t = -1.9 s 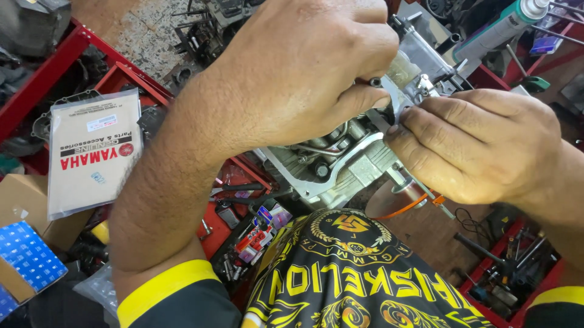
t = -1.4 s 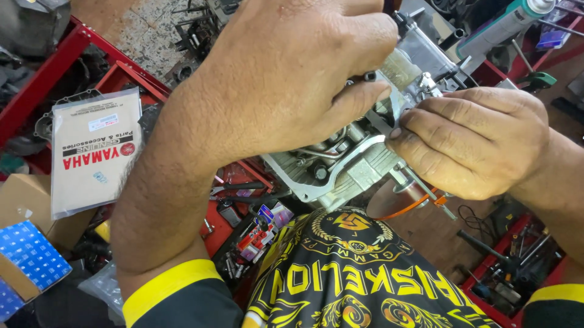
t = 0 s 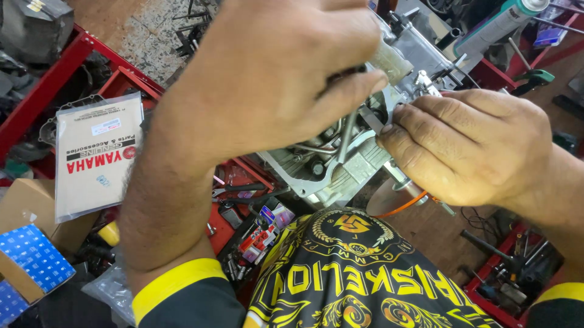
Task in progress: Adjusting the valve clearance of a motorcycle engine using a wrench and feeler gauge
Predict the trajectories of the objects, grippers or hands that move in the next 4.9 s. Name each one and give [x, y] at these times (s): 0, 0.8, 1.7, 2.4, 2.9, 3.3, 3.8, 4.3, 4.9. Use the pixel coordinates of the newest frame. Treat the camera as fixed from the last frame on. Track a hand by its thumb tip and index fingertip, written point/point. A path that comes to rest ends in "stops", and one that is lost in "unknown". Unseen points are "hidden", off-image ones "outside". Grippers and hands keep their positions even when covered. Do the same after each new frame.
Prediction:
feeler gauge set: [374, 121] [376, 124] [389, 162] stops
silver wrench: hidden hidden hidden hidden [451, 67] [550, 74] [454, 164] [441, 144] [436, 124]
small steel tappet adjusting tool: [348, 135] [338, 88] [312, 99] [298, 111] [298, 83] [310, 89] [361, 132] [367, 113] [367, 95]
left hand: [379, 80]/[336, 70] [364, 97]/[341, 92] [341, 110]/[339, 98] [319, 114]/[305, 94] [296, 95]/[303, 75] [310, 95]/[315, 82] [358, 134]/[360, 119] [360, 129]/[358, 110] [358, 105]/[356, 92]
right hand: [390, 131]/[391, 135] [394, 143]/[390, 138] unknown

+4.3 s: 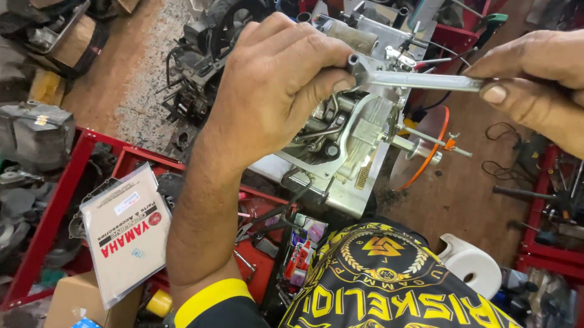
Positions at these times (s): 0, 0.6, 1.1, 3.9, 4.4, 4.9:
silver wrench: [429, 82] [418, 73] [428, 72] hidden hidden hidden
small steel tappet adjusting tool: [354, 62] [349, 58] [347, 67] hidden hidden [317, 10]
left hand: [354, 76]/[346, 63] [345, 70]/[338, 61] [345, 76]/[330, 72] [340, 67]/[328, 64] [343, 68]/[326, 70] [322, 22]/[313, 24]
right hand: [487, 92]/[465, 76] [468, 79]/[454, 66] [471, 82]/[453, 56] unknown

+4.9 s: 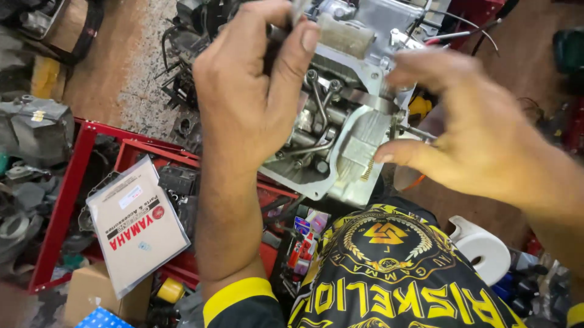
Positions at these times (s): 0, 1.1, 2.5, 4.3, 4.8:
feeler gauge set: [392, 114] [357, 103] [399, 121] stops
silver wrench: hidden [345, 8] [400, 56] hidden hidden
small steel tappet adjusting tool: [297, 11] hidden [322, 63] hidden hidden
left hand: [303, 28]/[294, 27] [286, 73]/[279, 65] [319, 81]/[320, 61] [334, 88]/[322, 74] [311, 95]/[302, 125]
right hand: [388, 147]/[414, 58] [378, 113]/[368, 97] [453, 47]/[413, 8] unknown

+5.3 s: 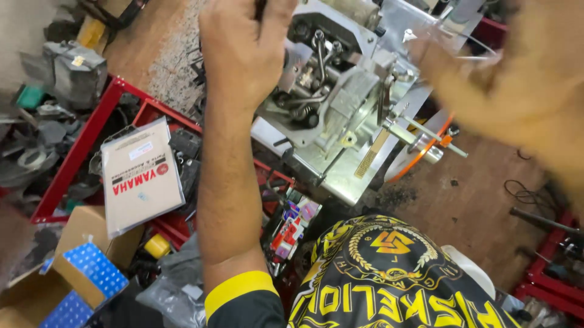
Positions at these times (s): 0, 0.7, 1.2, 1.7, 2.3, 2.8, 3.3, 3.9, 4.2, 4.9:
feeler gauge set: [384, 96] [355, 66] [362, 83] [365, 66] [364, 71] [358, 68] [355, 76] [364, 84] [399, 107] [381, 79]
left hand: outside/[273, 10] [291, 20]/[282, 26] [287, 22]/[286, 33] [288, 18]/[289, 29] [287, 17]/[288, 30] [283, 17]/[286, 32] [286, 21]/[286, 32] [285, 19]/[286, 35] [278, 16]/[282, 33] [277, 18]/[280, 35]
right hand: [401, 63]/[447, 2] [371, 71]/[363, 59] [376, 89]/[366, 71] [372, 62]/[366, 55] [374, 72]/[362, 61] [361, 64]/[362, 60] [355, 75]/[355, 70] [363, 88]/[363, 81] [393, 109]/[414, 116] [376, 91]/[372, 80]

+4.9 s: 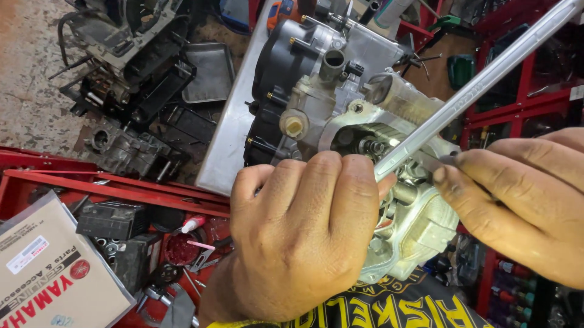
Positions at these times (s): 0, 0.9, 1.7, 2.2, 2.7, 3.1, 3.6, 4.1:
feeler gauge set: [433, 163] [410, 179] [434, 188] [507, 103] [444, 183] [422, 180] [409, 211] [402, 228]
silver wrench: [470, 91] [461, 97] [424, 114] [409, 129] [335, 311] [311, 318] [262, 294] [274, 295]
left hand: [397, 182]/[357, 171] [389, 194]/[349, 180] [412, 197]/[357, 180] [401, 234]/[351, 212] [313, 321]/[309, 322] [294, 326]/outside [241, 318]/[235, 315] [269, 302]/[249, 304]
right hand: [452, 193]/[443, 179] [425, 188]/[422, 191] [472, 213]/[441, 196] [531, 121]/[536, 115] [431, 162]/[432, 160] [417, 178]/[409, 167] [404, 200]/[395, 199] [400, 220]/[388, 216]

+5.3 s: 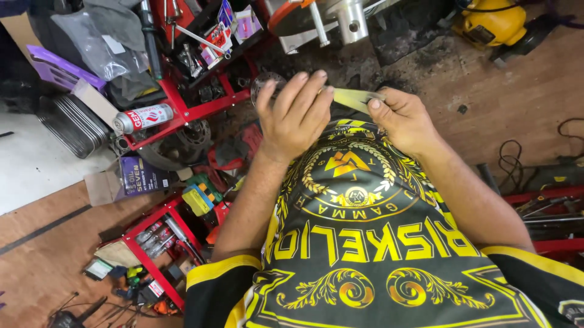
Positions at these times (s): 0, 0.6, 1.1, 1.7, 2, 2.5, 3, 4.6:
feeler gauge set: [351, 97] [331, 102] [307, 100] [283, 107] [286, 104] [288, 107] [304, 118] [366, 111]
left hand: [327, 100]/[329, 96] [310, 138]/[324, 121] [299, 128]/[310, 132] [277, 126]/[285, 123] [278, 125]/[284, 126] [285, 127]/[291, 129] [301, 135]/[307, 139] [246, 107]/[255, 89]
right hand: [371, 101]/[376, 116] [347, 93]/[350, 98] [311, 99]/[323, 91] [302, 123]/[304, 96] [309, 107]/[320, 107] [305, 118]/[307, 96] [325, 118]/[328, 102] [344, 109]/[352, 89]

